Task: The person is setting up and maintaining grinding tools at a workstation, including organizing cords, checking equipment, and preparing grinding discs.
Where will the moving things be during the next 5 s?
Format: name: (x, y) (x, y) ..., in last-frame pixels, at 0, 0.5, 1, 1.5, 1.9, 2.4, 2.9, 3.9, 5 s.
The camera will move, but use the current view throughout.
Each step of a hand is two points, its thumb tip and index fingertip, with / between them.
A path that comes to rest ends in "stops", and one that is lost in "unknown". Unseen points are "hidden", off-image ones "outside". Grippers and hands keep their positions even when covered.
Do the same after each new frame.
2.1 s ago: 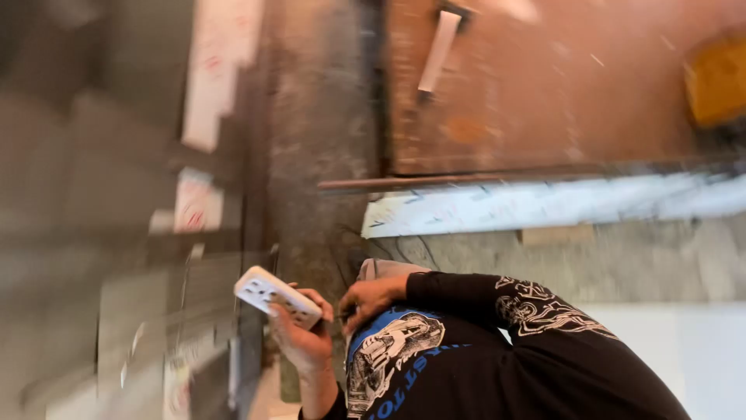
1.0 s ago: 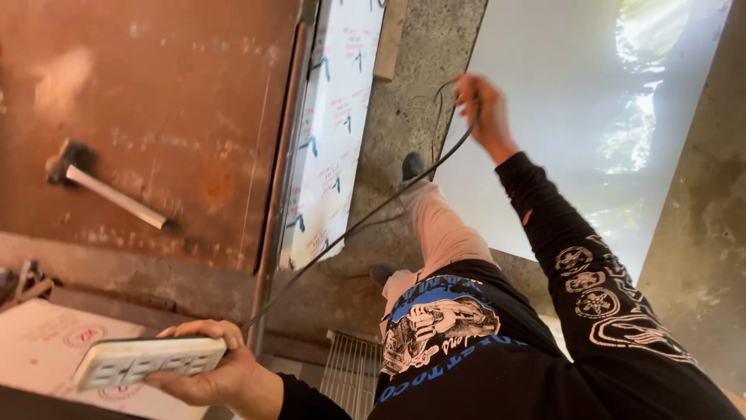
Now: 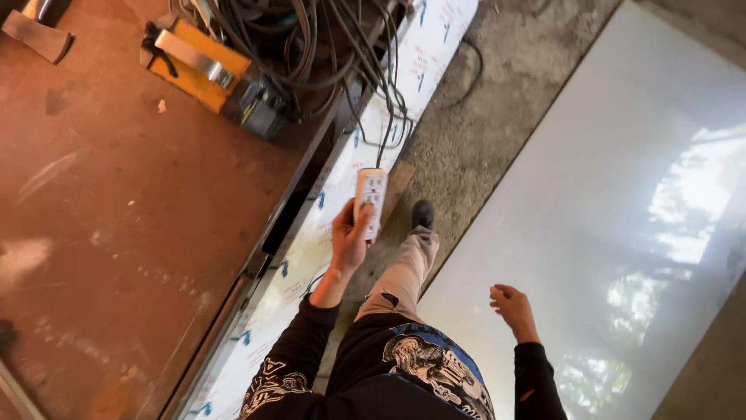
white power strip: (369, 204) (418, 66) (404, 62) (398, 100) (273, 194) (214, 157) (248, 157) stops
angle grinder with reddish-brown disc: hidden (271, 5) (271, 5) (271, 5) (271, 5) (271, 5) (271, 5) (271, 5) outside
coil of thick dark cables: (297, 33) (297, 33) (297, 33) (297, 33) (297, 33) (297, 33) (297, 33) (289, 21) (270, 11)
left hand: (367, 208)/(373, 206) (418, 81)/(420, 84) (406, 78)/(407, 84) (404, 111)/(407, 123) (300, 185)/(283, 210) (231, 163)/(207, 177) (289, 154)/(262, 171) (330, 5)/outside outside
right hand: (493, 288)/(495, 286) (513, 129)/(512, 132) (444, 40)/(440, 40) outside (367, 13)/(366, 1) (418, 29)/(420, 29) outside outside (327, 15)/(324, 6)

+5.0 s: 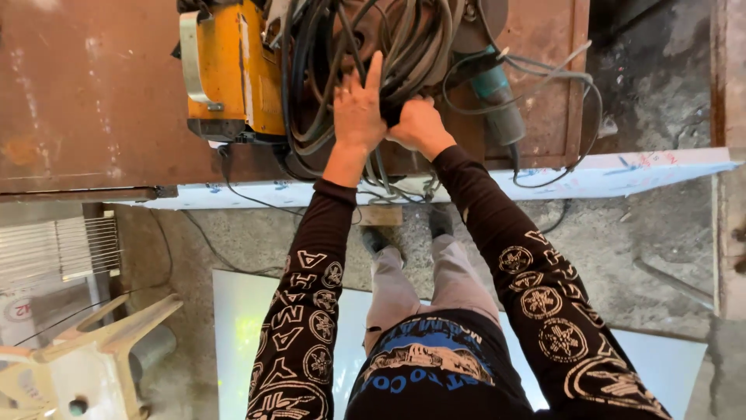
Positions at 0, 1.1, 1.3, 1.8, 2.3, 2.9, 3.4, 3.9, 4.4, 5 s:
angle grinder with reddish-brown disc: (385, 82) (483, 278) (418, 279) (272, 395) (361, 322) outside outside stops
coil of thick dark cables: (367, 58) (371, 74) (371, 74) (371, 74) (371, 74) (371, 74) (371, 74) (366, 55) (368, 33) (375, 49)
left hand: (376, 112)/(373, 54) (394, 187)/(384, 162) (421, 294)/(424, 260) (277, 406)/(291, 361) (377, 336)/(369, 305) (358, 188)/(351, 188) (353, 173)/(349, 181) (337, 171)/(343, 184) (346, 216)/(344, 219) (359, 156)/(333, 160)
right hand: (384, 133)/(403, 115) (533, 338)/(514, 279) (462, 335)/(449, 270) (400, 245)/(409, 221) (386, 373)/(373, 320) (559, 28)/(591, 8) (467, 82)/(473, 77) (362, 40)/(347, 53) outside outside/(388, 13)

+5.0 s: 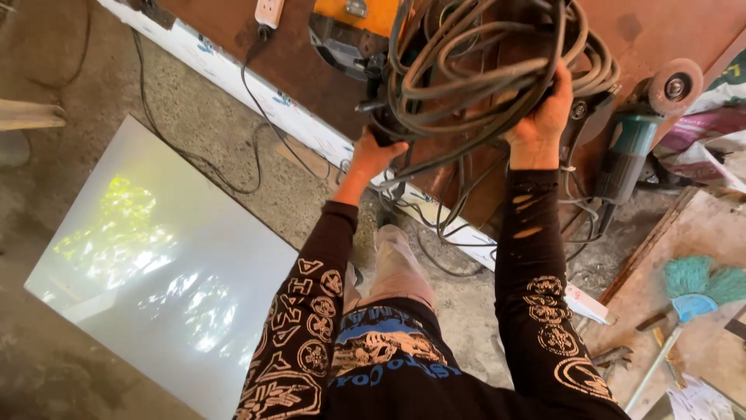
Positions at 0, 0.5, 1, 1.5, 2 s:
angle grinder with green-centered disc: (390, 123) (375, 138) (346, 178) (326, 194) (329, 211)
coil of thick dark cables: (490, 68) (499, 59) (496, 75) (491, 91) (491, 91)
left hand: (404, 143)/(374, 126) (388, 157)/(347, 153) (337, 209)/(297, 210) (322, 228)/(280, 227) (331, 274)/(293, 270)
right hand: (564, 59)/(545, 63) (565, 51)/(554, 53) (525, 122)/(509, 117) (444, 169)/(444, 174) (348, 199)/(332, 203)

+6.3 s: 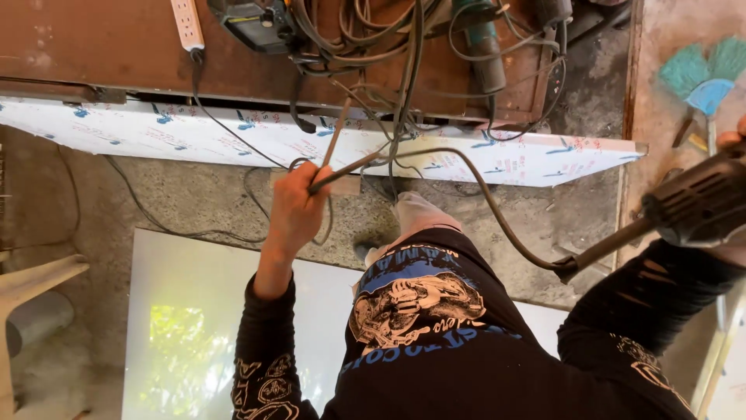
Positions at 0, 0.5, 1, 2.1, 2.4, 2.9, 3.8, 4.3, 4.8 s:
angle grinder with green-centered disc: hidden hidden (633, 174) (150, 223) (34, 149) outside outside outside outside

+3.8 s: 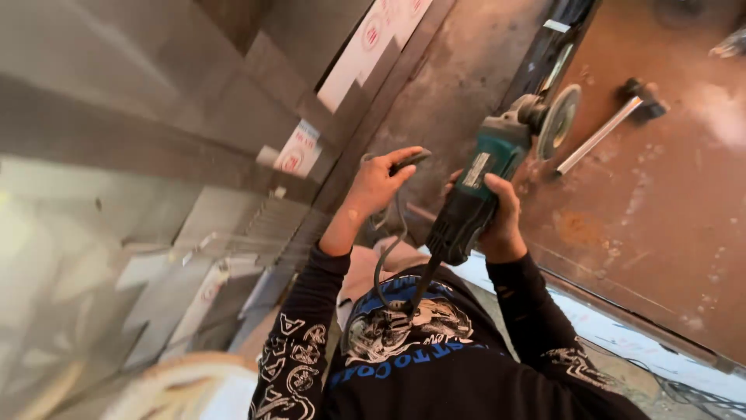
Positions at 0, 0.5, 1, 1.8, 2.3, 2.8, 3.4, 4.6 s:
angle grinder with green-centered disc: (490, 169) (502, 60) (572, 68) outside outside outside outside outside
thin metal pin tool: hidden hidden hidden hidden (665, 22) (665, 22) (661, 19) outside
left hand: (409, 166)/(411, 145) (435, 29)/(453, 16) outside outside outside (670, 1)/outside (654, 10)/outside outside
right hand: (495, 177)/(462, 174) (503, 61)/(475, 52) (565, 60)/(551, 52) outside outside outside outside outside

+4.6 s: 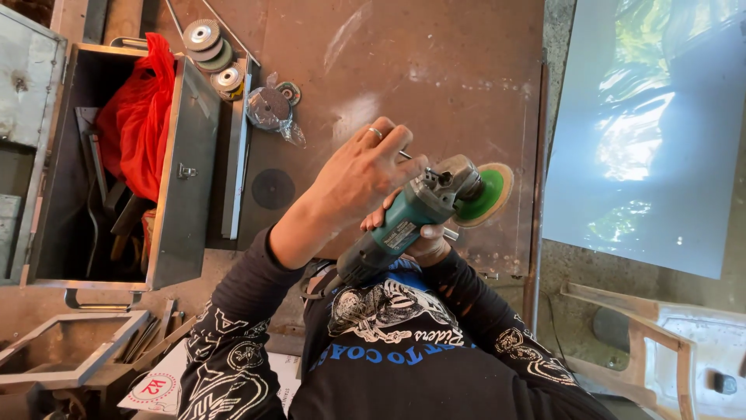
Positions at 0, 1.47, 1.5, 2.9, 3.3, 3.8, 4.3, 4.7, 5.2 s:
angle grinder with green-centered disc: (408, 222) (352, 247) (352, 248) (378, 245) (371, 247) (373, 244) stops
thin metal pin tool: (407, 157) (410, 202) (408, 201) hidden hidden hidden hidden hidden hidden
left hand: (397, 179)/(421, 160) (359, 188)/(375, 185) (359, 188)/(376, 186) (387, 190)/(404, 200) (386, 191)/(401, 189) (383, 189)/(394, 181) (370, 168)/(383, 181) (383, 176)/(400, 195) (386, 184)/(409, 190)
right hand: (427, 231)/(388, 202) (409, 218)/(396, 221) (413, 211)/(401, 216) (410, 230)/(419, 173) (385, 226)/(390, 180) (413, 190)/(420, 169) (433, 194)/(431, 178) (424, 197)/(414, 174) (440, 206)/(433, 196)

